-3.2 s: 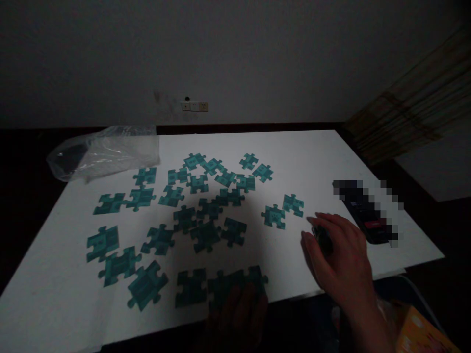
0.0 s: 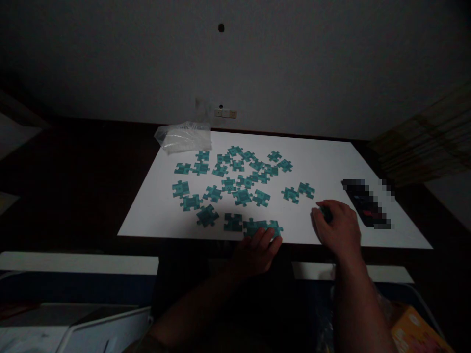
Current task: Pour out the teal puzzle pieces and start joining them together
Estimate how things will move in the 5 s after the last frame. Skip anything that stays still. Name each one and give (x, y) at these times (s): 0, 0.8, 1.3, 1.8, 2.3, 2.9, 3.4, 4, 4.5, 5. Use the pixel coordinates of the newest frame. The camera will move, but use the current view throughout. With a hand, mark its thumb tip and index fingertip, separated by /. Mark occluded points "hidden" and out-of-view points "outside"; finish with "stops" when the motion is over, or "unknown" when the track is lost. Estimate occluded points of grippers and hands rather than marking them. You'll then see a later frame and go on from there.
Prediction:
left hand: (269, 247)/(276, 241) (273, 249)/(278, 242) (273, 249)/(279, 244) (274, 250)/(279, 245) (276, 250)/(279, 244) (275, 251)/(279, 243) (273, 253)/(277, 249) (277, 255)/(279, 252) (275, 258)/(276, 256) (277, 260)/(274, 257)
right hand: (315, 210)/(315, 206) (315, 210)/(317, 207) (315, 210)/(317, 207) (315, 210)/(317, 207) (315, 209)/(316, 207) (279, 195)/(277, 187) (234, 186)/(235, 183) (234, 184)/(235, 188) stops

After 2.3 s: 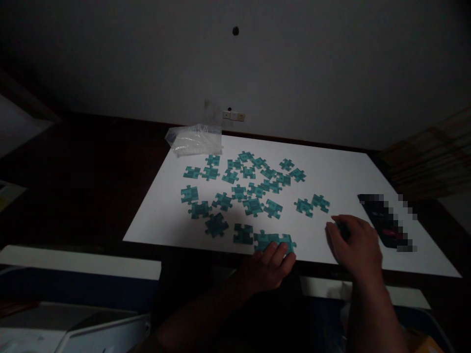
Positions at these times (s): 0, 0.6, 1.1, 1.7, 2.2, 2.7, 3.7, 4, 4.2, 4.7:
left hand: (285, 263)/(289, 257) (284, 264)/(289, 256) (282, 266)/(286, 263) (287, 269)/(289, 266) (283, 272)/(285, 270) (285, 274)/(282, 270) (284, 270)/(279, 268) (282, 268)/(279, 266) (281, 266)/(279, 265) (280, 264)/(278, 262)
right hand: (329, 223)/(330, 220) (294, 207)/(291, 197) (245, 194)/(245, 190) (245, 191)/(244, 194) (245, 191)/(243, 193) (243, 193)/(241, 193) (243, 194)/(241, 190) (244, 193)/(241, 189) (244, 192)/(241, 189) (247, 188)/(244, 191)

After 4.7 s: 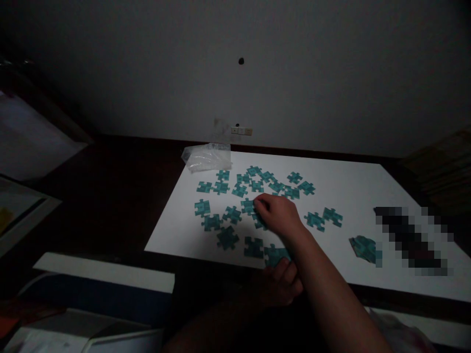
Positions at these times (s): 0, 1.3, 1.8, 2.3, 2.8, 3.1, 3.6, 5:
left hand: (295, 282)/(293, 280) (293, 281)/(297, 278) (294, 281)/(298, 278) (293, 280)/(298, 277) (293, 279)/(303, 267) (292, 281)/(302, 266) (288, 280)/(299, 262) (283, 278)/(297, 260)
right hand: (257, 201)/(254, 203) (260, 199)/(255, 203) (260, 199)/(258, 203) (262, 197)/(260, 199) (299, 232)/(296, 236) (320, 242)/(316, 243) (306, 246)/(298, 244) (306, 245)/(299, 244)

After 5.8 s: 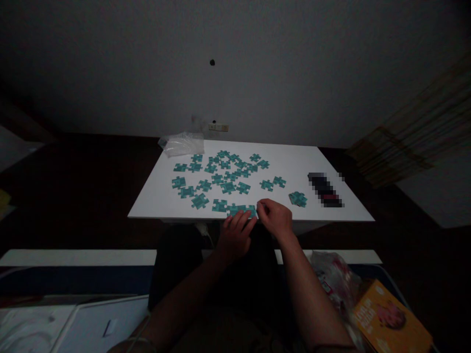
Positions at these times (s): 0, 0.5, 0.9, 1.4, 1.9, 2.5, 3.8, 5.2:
left hand: (245, 234)/(256, 219) (247, 230)/(255, 214) (246, 231)/(255, 215) (248, 232)/(256, 215) (252, 234)/(260, 214) (229, 234)/(235, 214) (168, 195)/(166, 187) (168, 195)/(166, 188)

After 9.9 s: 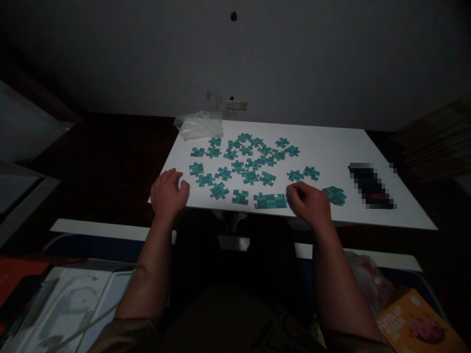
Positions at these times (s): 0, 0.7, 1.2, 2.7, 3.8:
left hand: (183, 181)/(184, 175) (183, 182)/(184, 174) (183, 182)/(184, 175) (220, 196)/(220, 184) (227, 199)/(228, 186)

